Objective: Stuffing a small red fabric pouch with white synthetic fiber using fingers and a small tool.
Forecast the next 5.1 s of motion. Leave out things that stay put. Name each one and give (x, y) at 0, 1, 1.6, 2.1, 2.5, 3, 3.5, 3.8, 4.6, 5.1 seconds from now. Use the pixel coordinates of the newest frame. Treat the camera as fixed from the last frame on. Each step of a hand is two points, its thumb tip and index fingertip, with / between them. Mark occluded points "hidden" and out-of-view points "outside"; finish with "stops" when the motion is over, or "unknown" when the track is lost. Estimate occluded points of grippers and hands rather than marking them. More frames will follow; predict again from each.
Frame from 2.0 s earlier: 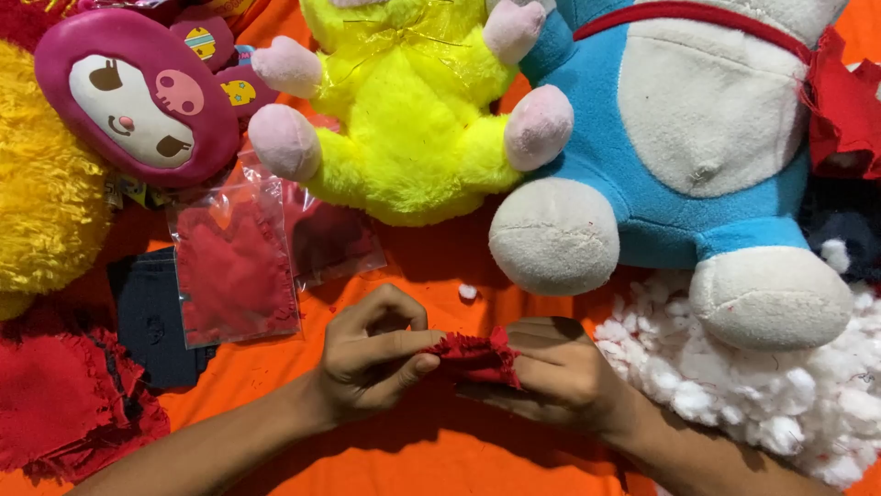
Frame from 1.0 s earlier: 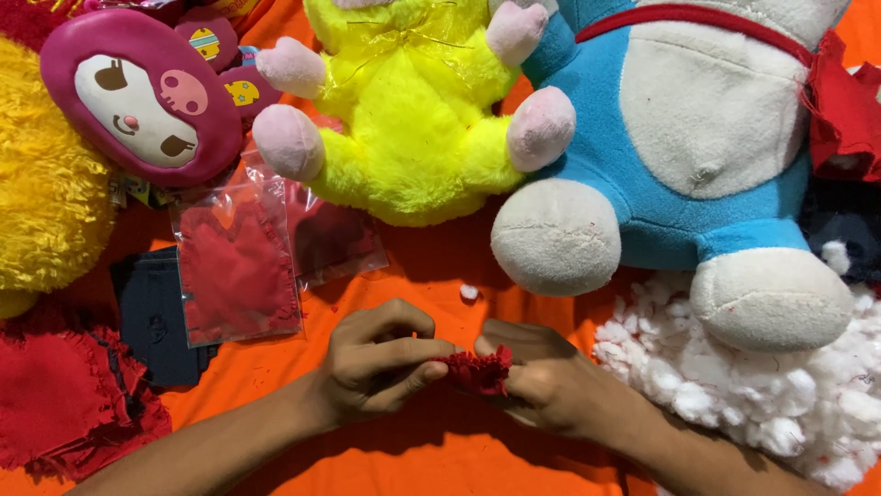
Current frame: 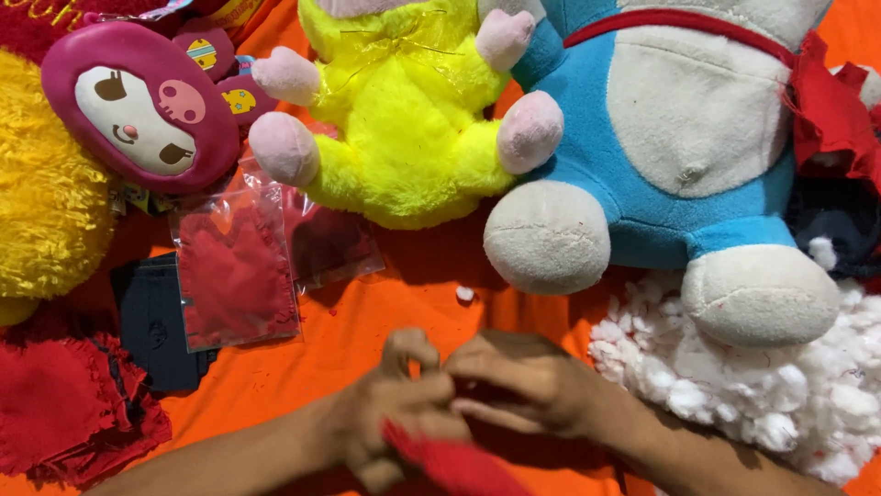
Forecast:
red fringed fabric pouch: (452, 464) (442, 368) (433, 301) (437, 305) (441, 315) (435, 338) (438, 333) (437, 340) (434, 331) (437, 338)
small white fiber tuft: hidden (491, 326) (523, 327) (513, 330) hidden hidden hidden hidden hidden hidden
left hand: (430, 453)/(464, 440) (414, 346)/(450, 318) (384, 311)/(374, 343) (406, 332)/(408, 332) (436, 344)/(430, 309) (445, 379)/(446, 304) (446, 364)/(450, 329) (451, 371)/(452, 339) (446, 362)/(440, 334) (442, 355)/(444, 334)
right hand: (463, 405)/(448, 374) (505, 345)/(505, 325) (534, 346)/(546, 337) (517, 350)/(539, 337) (507, 370)/(524, 319) (499, 379)/(506, 318) (496, 372)/(516, 307) (480, 384)/(478, 299) (488, 375)/(513, 306) (484, 385)/(489, 309)

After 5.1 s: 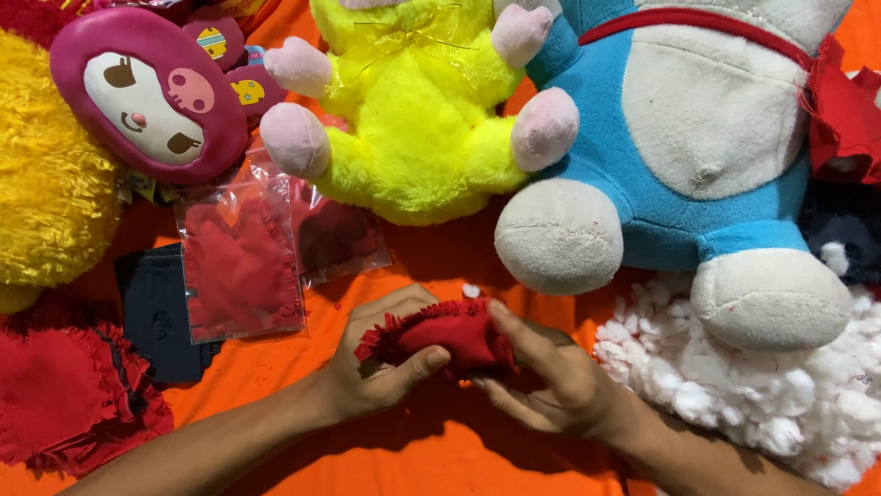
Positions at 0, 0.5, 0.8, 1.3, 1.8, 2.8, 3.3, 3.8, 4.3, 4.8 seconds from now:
red fringed fabric pouch: (443, 338) (443, 337) (434, 320) (457, 352) (455, 348) (452, 337) (445, 352) (410, 291) (436, 333) (443, 332)
tiny white fiber ball: (471, 291) (471, 291) (471, 291) (471, 291) (471, 291) (471, 291) (471, 291) (480, 321) (490, 355) hidden
left hand: (449, 355)/(451, 334) (451, 349)/(454, 329) (429, 332)/(437, 310) (460, 372)/(479, 315) (452, 363)/(476, 309) (448, 342)/(454, 330) (447, 363)/(445, 347) (407, 296)/(411, 292) (427, 329)/(420, 292) (437, 332)/(429, 304)
right hand: (489, 386)/(497, 309) (489, 388)/(478, 302) (495, 366)/(524, 323) (473, 413)/(471, 387) (478, 398)/(469, 370) (487, 387)/(469, 369) (492, 402)/(473, 390) (480, 337)/(466, 305) (499, 371)/(504, 358) (498, 372)/(526, 323)

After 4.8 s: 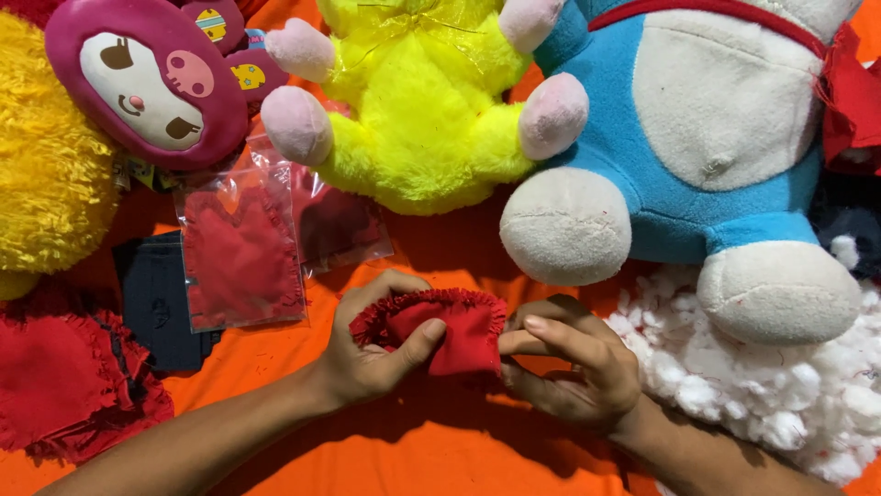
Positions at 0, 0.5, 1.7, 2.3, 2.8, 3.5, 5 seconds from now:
red fringed fabric pouch: (443, 329) (435, 324) (449, 331) (447, 331) (452, 336) (470, 355) (456, 341)
left hand: (437, 330)/(429, 300) (429, 319)/(423, 290) (450, 336)/(449, 304) (449, 335)/(448, 307) (446, 341)/(448, 314) (453, 353)/(459, 343) (452, 349)/(458, 326)
right hand: (499, 371)/(530, 321) (486, 389)/(489, 300) (479, 379)/(487, 300) (483, 373)/(486, 299) (470, 386)/(466, 353) (514, 400)/(481, 372) (486, 391)/(470, 354)

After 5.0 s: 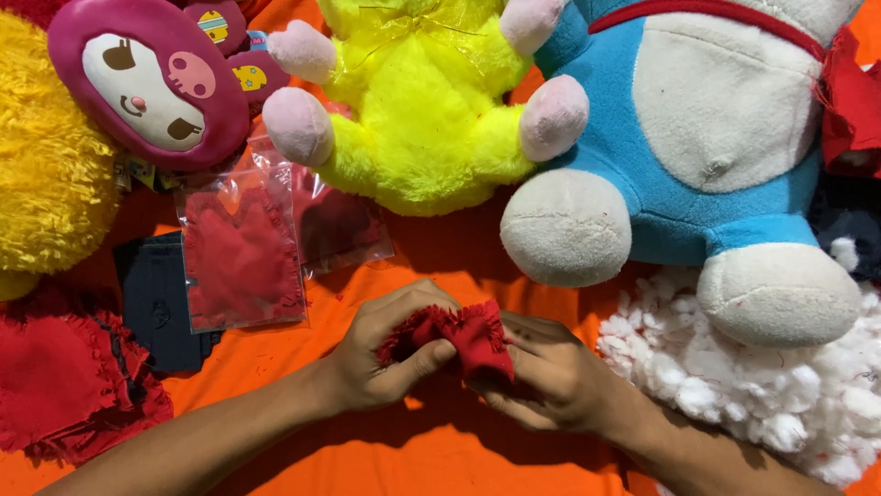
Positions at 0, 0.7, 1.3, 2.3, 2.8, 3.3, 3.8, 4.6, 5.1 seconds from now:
red fringed fabric pouch: (457, 340) (472, 351) (467, 347) (462, 315) (464, 334) (459, 326) (456, 328) (434, 380) (450, 374)
clump of white fiber: hidden hidden hidden hidden hidden hidden hidden (495, 298) (462, 276)
left hand: (453, 348)/(459, 325) (449, 350)/(460, 339) (448, 342)/(456, 327) (455, 349)/(436, 285) (456, 366)/(450, 323) (445, 335)/(446, 319) (445, 333)/(444, 319) (408, 378)/(438, 345) (436, 369)/(448, 354)
right hand: (487, 391)/(470, 354) (488, 394)/(516, 387) (481, 391)/(488, 379) (506, 363)/(512, 338) (500, 360)/(554, 307) (669, 415)/(631, 430) (743, 397)/(752, 366) (500, 356)/(487, 326) (490, 373)/(494, 358)

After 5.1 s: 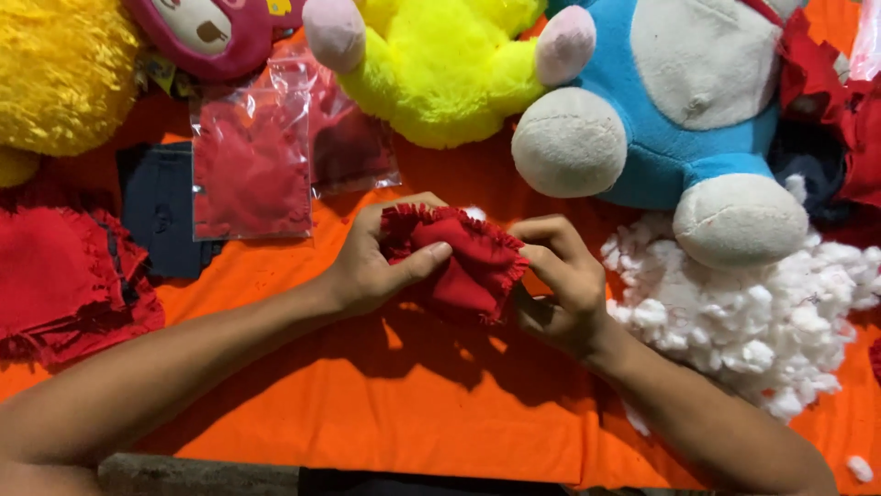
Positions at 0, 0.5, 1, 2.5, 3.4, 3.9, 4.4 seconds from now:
red fringed fabric pouch: (461, 262) (468, 282) (449, 227) (444, 197) (454, 204) (446, 214) (455, 217)
left hand: (450, 254)/(459, 247) (457, 267)/(463, 261) (425, 208)/(440, 201) (427, 193)/(442, 176) (440, 203)/(455, 200) (436, 195)/(452, 185) (449, 209)/(460, 193)
right hand: (498, 260)/(502, 245) (504, 276)/(500, 253) (543, 258)/(546, 273) (503, 255)/(503, 237) (513, 265)/(531, 232) (486, 280)/(503, 241) (500, 267)/(522, 224)

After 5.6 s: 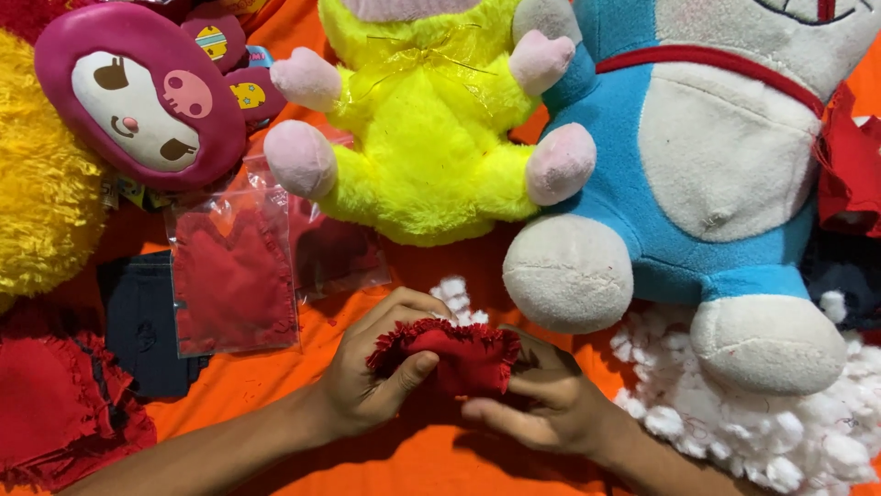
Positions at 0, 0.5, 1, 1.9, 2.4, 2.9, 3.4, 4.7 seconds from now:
red fringed fabric pouch: (452, 357) (459, 363) (460, 360) (464, 368) (465, 370) (463, 367) (457, 365) (417, 319)
clump of white fiber: (456, 300) (456, 300) (456, 300) (456, 300) (456, 300) (456, 300) (456, 300) (520, 362)
left hand: (438, 360)/(450, 338) (446, 372)/(457, 343) (444, 369)/(454, 341) (448, 379)/(457, 352) (448, 382)/(458, 353) (444, 378)/(456, 349) (434, 370)/(447, 345) (384, 305)/(403, 310)
right hand: (474, 421)/(465, 384) (500, 411)/(473, 392) (496, 420)/(478, 393) (508, 413)/(479, 379) (508, 416)/(475, 381) (505, 423)/(492, 407) (495, 427)/(486, 406) (519, 379)/(540, 360)

